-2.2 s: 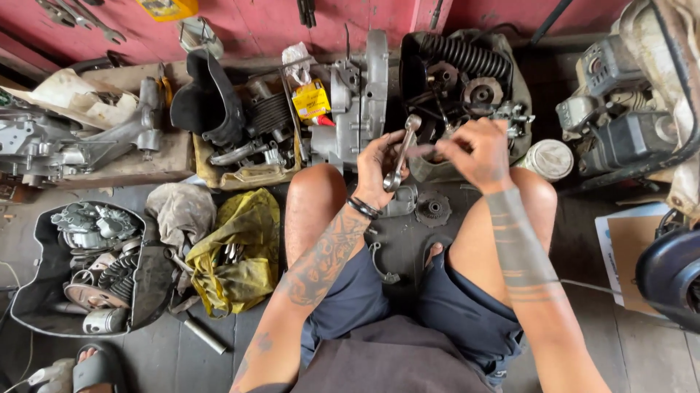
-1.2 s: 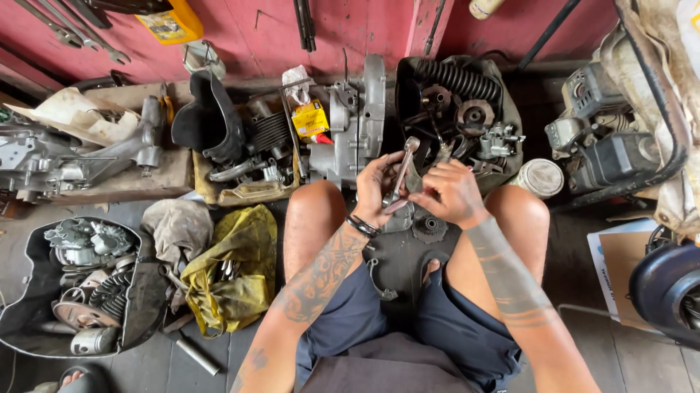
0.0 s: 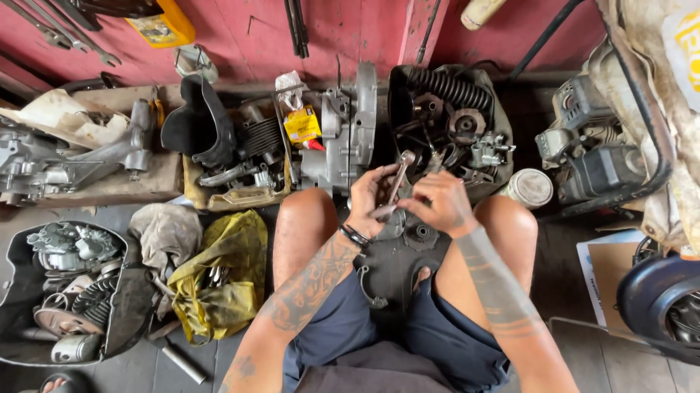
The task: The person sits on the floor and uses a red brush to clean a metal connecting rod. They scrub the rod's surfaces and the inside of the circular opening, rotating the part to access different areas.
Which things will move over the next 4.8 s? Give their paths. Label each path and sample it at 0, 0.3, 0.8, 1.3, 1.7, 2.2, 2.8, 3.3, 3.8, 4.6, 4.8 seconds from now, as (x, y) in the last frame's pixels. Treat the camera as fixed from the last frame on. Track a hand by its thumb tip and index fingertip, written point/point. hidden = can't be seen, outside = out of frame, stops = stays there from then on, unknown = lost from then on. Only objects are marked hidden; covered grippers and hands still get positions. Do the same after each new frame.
small red brush: (386, 210) (388, 206) (395, 191) (414, 164) (399, 193) (412, 166) (406, 168) (389, 200) (389, 208) (404, 179) (413, 159)
right hand: (398, 202)/(421, 204) (398, 196)/(424, 203) (407, 186)/(433, 192) (431, 159)/(453, 181) (406, 187)/(434, 197) (428, 164)/(455, 179) (419, 165)/(437, 178) (400, 194)/(418, 200) (395, 200)/(422, 208) (417, 173)/(437, 186) (429, 157)/(447, 173)

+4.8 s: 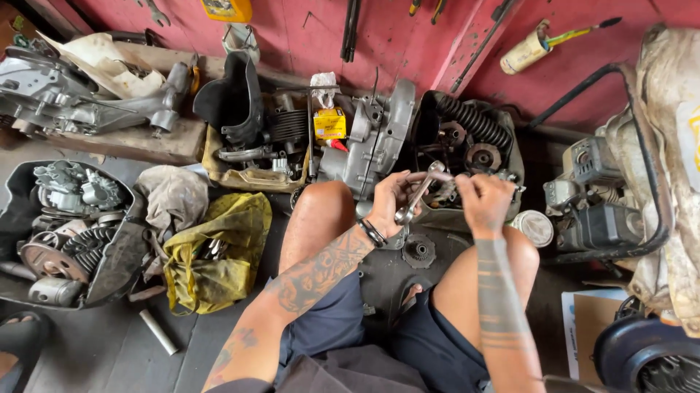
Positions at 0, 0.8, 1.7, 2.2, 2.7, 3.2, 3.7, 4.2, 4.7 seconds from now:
small red brush: (442, 176) (416, 204) (432, 192) (412, 217) (438, 183) (435, 190) (410, 222) (433, 194) (439, 183)
right hand: (457, 177)/(470, 196) (428, 198)/(450, 211) (443, 192)/(458, 202) (422, 213)/(443, 219) (454, 181)/(472, 195) (446, 191)/(463, 200) (420, 217)/(439, 220) (445, 189)/(464, 204) (453, 183)/(468, 196)

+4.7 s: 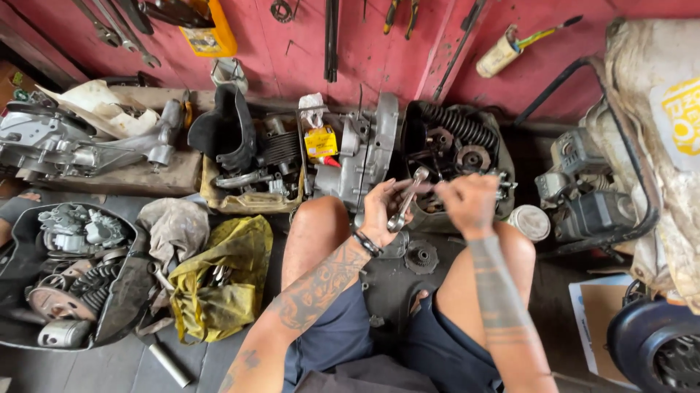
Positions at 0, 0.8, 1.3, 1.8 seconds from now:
small red brush: (422, 188) (395, 224) (417, 191) (408, 199)
right hand: (436, 186)/(452, 197) (403, 217)/(424, 222) (430, 185)/(448, 200) (420, 194)/(439, 202)

